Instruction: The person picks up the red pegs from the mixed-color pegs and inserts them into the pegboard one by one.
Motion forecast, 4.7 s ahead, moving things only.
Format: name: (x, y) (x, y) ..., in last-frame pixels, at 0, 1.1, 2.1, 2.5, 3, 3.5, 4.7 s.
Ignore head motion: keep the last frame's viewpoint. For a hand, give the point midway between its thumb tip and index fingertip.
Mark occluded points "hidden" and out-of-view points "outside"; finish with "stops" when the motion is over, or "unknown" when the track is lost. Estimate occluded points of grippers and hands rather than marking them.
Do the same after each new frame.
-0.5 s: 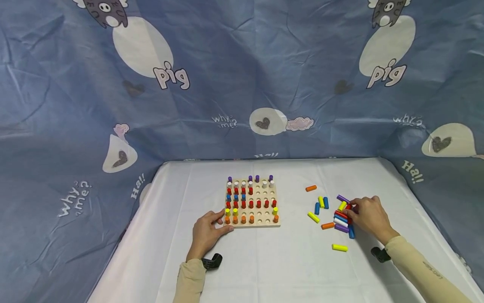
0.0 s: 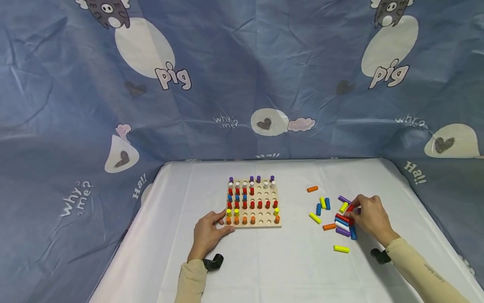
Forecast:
red peg: (350, 208) (338, 196) (321, 177) (305, 177) (287, 178) (271, 188) hidden
right hand: (344, 211) (338, 195) (321, 178) (304, 178) (285, 177) (269, 186) (255, 190)

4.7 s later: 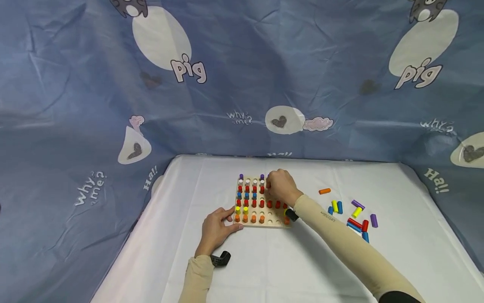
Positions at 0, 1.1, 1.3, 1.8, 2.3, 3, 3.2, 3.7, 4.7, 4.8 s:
right hand: (265, 189) (263, 188) (264, 188) (262, 189) (271, 188) (337, 209) (343, 218) (344, 224) (343, 227) (343, 228)

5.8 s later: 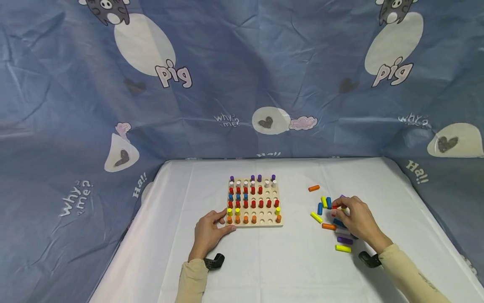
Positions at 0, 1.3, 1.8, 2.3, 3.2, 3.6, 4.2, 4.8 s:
red peg: (338, 208) (309, 199) (294, 195) (285, 191) (269, 191) stops
right hand: (327, 210) (309, 199) (293, 195) (284, 189) (267, 189) (262, 189) stops

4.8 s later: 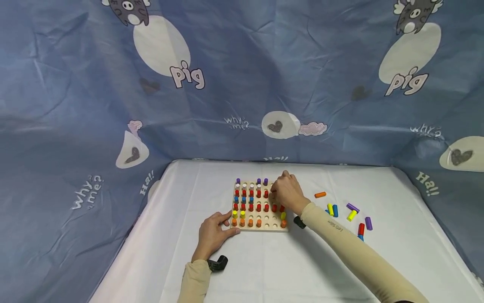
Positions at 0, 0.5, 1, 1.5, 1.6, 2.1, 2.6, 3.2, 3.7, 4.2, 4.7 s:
red peg: (361, 229) (361, 229) (361, 229) (363, 228) (362, 227) (358, 226) (359, 221) (360, 214) (350, 204) (334, 203) (315, 200)
right hand: (266, 193) (290, 194) (342, 213) (353, 230) (352, 230) (348, 229) (355, 224) (359, 213) (351, 205) (334, 202) (314, 197)

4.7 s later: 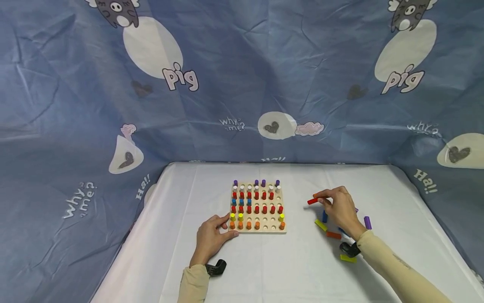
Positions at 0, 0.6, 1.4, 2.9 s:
red peg: (313, 201) (296, 197) (283, 197) (279, 196)
right hand: (312, 198) (295, 195) (282, 194) (273, 194)

